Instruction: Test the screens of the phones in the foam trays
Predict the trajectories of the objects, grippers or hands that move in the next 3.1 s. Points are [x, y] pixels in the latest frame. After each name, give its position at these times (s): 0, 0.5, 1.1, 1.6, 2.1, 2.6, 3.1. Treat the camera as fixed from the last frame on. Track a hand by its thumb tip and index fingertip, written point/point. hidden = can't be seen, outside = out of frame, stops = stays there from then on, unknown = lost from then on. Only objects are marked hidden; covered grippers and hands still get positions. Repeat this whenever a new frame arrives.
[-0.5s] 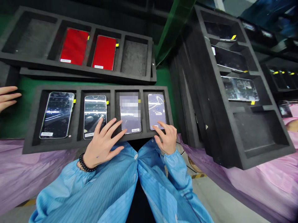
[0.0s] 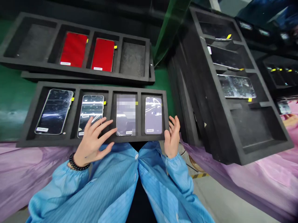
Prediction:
left hand: [113, 139]/[118, 130] [116, 143]/[122, 131] [114, 147]/[120, 130] [114, 148]/[120, 131] [114, 147]/[120, 131] [112, 134]/[121, 122] [125, 121]/[127, 109]
right hand: [167, 129]/[178, 116] [151, 141]/[147, 131] [150, 143]/[150, 127] [150, 143]/[152, 127] [152, 143]/[153, 127] [163, 127]/[162, 112] [162, 120]/[167, 107]

